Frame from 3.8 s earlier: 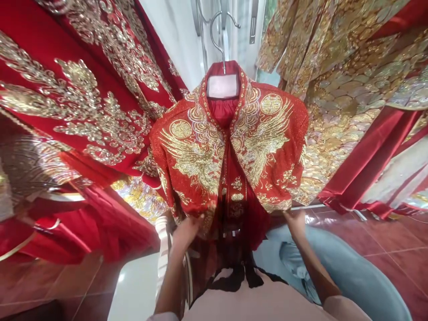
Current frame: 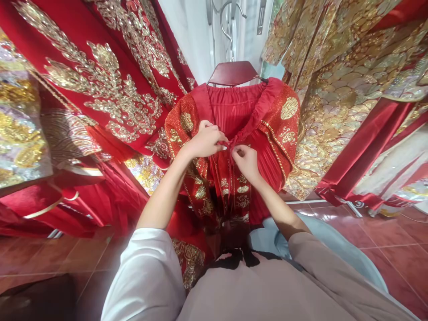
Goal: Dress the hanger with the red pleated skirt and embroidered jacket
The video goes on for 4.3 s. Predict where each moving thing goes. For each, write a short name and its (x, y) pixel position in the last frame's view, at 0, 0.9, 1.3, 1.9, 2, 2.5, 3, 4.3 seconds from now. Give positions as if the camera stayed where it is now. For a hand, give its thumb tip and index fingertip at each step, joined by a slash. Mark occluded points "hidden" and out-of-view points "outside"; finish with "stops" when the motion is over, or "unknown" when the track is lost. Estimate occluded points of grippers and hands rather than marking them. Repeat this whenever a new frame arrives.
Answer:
left hand: (225, 147)/(227, 148) (230, 148)/(229, 152) (233, 150)/(231, 153) (232, 146)/(231, 149) (227, 140)/(228, 143) (229, 146)/(232, 149) (227, 137)/(229, 140) (227, 122)/(218, 111)
right hand: (233, 151)/(229, 153) (236, 153)/(235, 155) (239, 153)/(238, 157) (239, 172)/(242, 180) (240, 182)/(244, 190) (233, 156)/(233, 155) (232, 169)/(235, 175) (269, 144)/(270, 144)

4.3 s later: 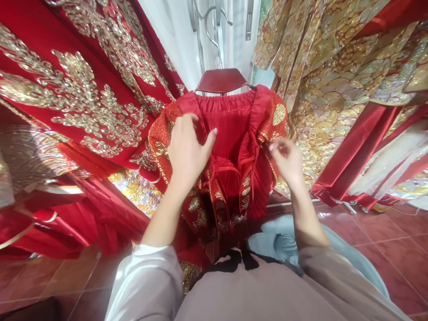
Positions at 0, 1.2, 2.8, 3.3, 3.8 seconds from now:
red pleated skirt: (224, 168) (233, 182) (215, 176) (225, 169) hidden
left hand: (217, 131)/(207, 120) (169, 153)/(168, 151) (156, 152)/(160, 150) (143, 67)/(143, 83) (255, 75)/(254, 78)
right hand: (263, 151)/(263, 150) (297, 128)/(296, 126) unknown

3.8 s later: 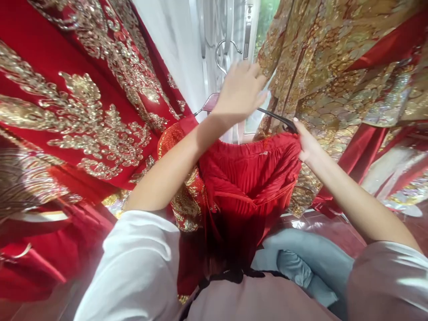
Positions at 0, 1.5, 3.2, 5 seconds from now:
red pleated skirt: hidden (235, 181) (227, 176) (229, 178)
left hand: (262, 100)/(259, 101) (198, 121)/(187, 117) unknown

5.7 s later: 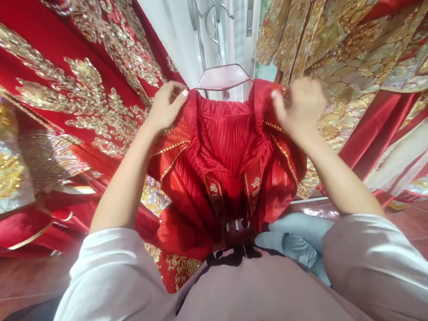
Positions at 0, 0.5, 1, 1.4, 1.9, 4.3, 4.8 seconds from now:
red pleated skirt: (229, 169) (228, 167) (228, 165) (227, 164) (225, 160) (231, 159) (229, 158)
left hand: (191, 90)/(190, 94) (255, 80)/(250, 87) (263, 77)/(244, 79) (237, 77)/(242, 61) (187, 89)/(182, 114) (226, 190)/(222, 188) (224, 193)/(225, 196)

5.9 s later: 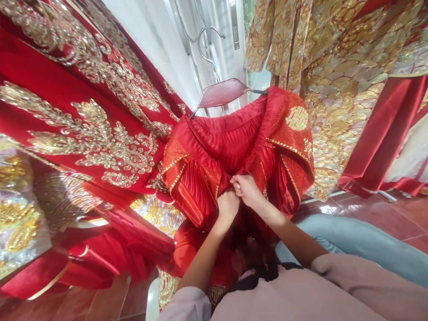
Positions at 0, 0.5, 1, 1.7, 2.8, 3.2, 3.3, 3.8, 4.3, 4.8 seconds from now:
red pleated skirt: (237, 162) (237, 163) (237, 167) (234, 165) (233, 167) (234, 166) (235, 166) (235, 169) (235, 176) (238, 177)
left hand: (232, 192)/(234, 195) (236, 197)/(237, 202) (238, 197)/(237, 205) (251, 180)/(247, 172) (238, 184)/(241, 197) (236, 184)/(238, 197) (234, 184)/(237, 198) (196, 173)/(197, 188) (205, 146)/(211, 163) (175, 113)/(175, 134)
right hand: (234, 181)/(234, 185) (230, 173)/(229, 184) (232, 174)/(233, 178) (243, 201)/(250, 206) (239, 181)/(243, 175) (238, 187)/(242, 187) (239, 186)/(240, 188) (296, 138)/(299, 158) (262, 123)/(252, 137) (247, 119)/(269, 126)

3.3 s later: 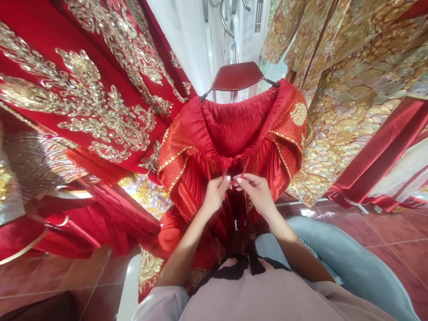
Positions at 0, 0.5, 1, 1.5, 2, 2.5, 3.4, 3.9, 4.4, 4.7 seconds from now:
red pleated skirt: (234, 159) (236, 162) (236, 168) (237, 170) (240, 163) (239, 167) (236, 167) (237, 167) stops
left hand: (230, 176)/(230, 190) (195, 159)/(193, 175) (210, 131)/(213, 151) (181, 88)/(179, 111) (160, 82)/(161, 106) (203, 129)/(195, 129) (192, 114)/(190, 127) (216, 98)/(216, 106) (230, 123)/(229, 128) (230, 126)/(230, 126)
right hand: (235, 179)/(236, 182) (304, 140)/(301, 161) (275, 117)/(260, 130) (257, 111)/(278, 123) (252, 123)/(253, 128) (258, 130)/(252, 138) (256, 124)/(262, 131) (239, 110)/(229, 112) (238, 118)/(228, 121) (237, 119)/(234, 124)

